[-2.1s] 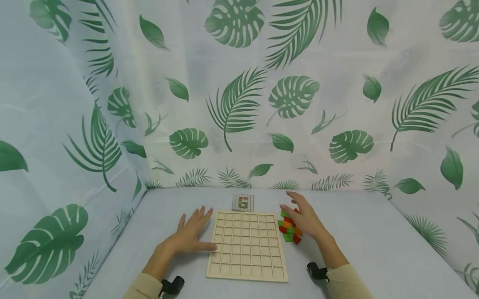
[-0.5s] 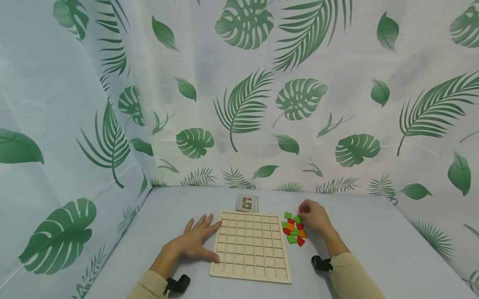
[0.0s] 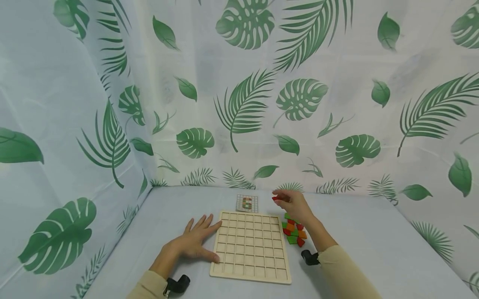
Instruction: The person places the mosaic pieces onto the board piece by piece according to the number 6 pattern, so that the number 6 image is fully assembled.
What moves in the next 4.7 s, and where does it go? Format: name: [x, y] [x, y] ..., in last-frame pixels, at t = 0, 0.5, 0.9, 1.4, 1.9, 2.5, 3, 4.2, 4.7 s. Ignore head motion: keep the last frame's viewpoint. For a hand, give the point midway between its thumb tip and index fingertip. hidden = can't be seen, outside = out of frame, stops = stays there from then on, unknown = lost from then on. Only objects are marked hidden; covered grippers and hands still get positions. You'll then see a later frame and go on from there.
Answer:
red quarter-circle tile: [275, 199] [254, 204] [245, 215] [241, 223] stops
right hand: [282, 199] [261, 204] [253, 214] [248, 220] [249, 223] [249, 224] [269, 209] [293, 221] [295, 226]

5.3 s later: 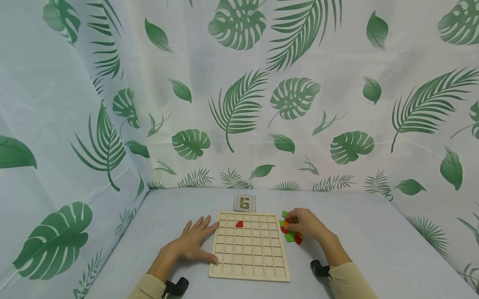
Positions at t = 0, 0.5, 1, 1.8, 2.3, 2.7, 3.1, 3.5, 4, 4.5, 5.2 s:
orange square tile: [287, 225] [274, 212] [259, 212] [249, 222] stops
right hand: [292, 224] [279, 212] [265, 213] [257, 223] [254, 225] [254, 225] [256, 222] [269, 212] [285, 208] [298, 210] [301, 216]

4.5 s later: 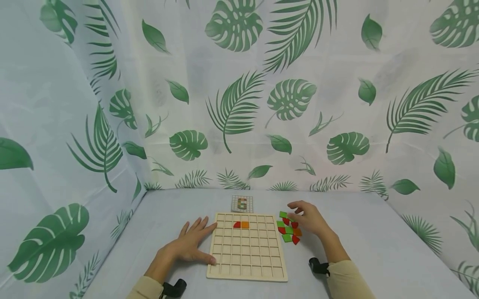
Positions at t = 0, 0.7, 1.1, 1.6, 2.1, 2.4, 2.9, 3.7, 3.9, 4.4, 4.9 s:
red quarter-circle tile: [286, 221] [286, 221] [286, 221] [286, 221] [286, 221] [286, 221] [286, 220] [265, 210] [260, 213] [254, 223] [252, 225]
right hand: [295, 210] [298, 216] [297, 216] [296, 211] [297, 215] [294, 219] [294, 221] [269, 212] [265, 214] [259, 220] [257, 222]

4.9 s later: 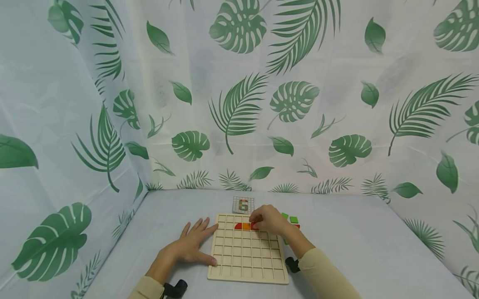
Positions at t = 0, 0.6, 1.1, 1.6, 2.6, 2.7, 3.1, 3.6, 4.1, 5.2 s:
green square tile: [290, 233] [290, 233] [290, 233] [290, 233] [290, 233] [290, 233] [290, 233] [289, 231] [289, 231] [270, 220]
right hand: [259, 224] [260, 226] [261, 225] [268, 218] [289, 221] [291, 223] [294, 228] [296, 231] [296, 231] [276, 219]

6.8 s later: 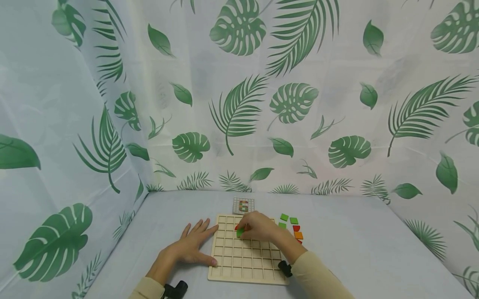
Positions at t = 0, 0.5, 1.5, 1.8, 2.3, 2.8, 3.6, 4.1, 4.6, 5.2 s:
right hand: [246, 233] [245, 235] [248, 229] [261, 222] [280, 218] [286, 219] [303, 232] [305, 235] [307, 235] [306, 231]

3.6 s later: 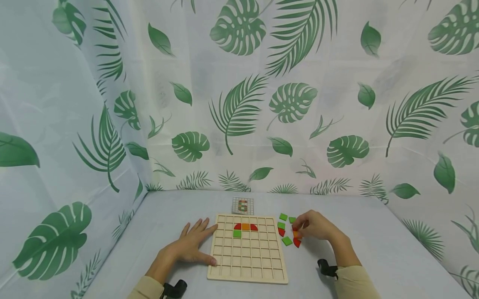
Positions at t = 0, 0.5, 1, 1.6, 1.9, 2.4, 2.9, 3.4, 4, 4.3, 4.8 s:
orange square tile: [296, 234] [297, 234] [297, 234] [297, 231] [290, 223] [273, 218] [261, 221] [250, 226] [241, 237] [239, 241] [237, 241]
right hand: [302, 232] [304, 234] [306, 234] [305, 230] [297, 221] [281, 216] [268, 221] [257, 227] [248, 238] [245, 242] [244, 243]

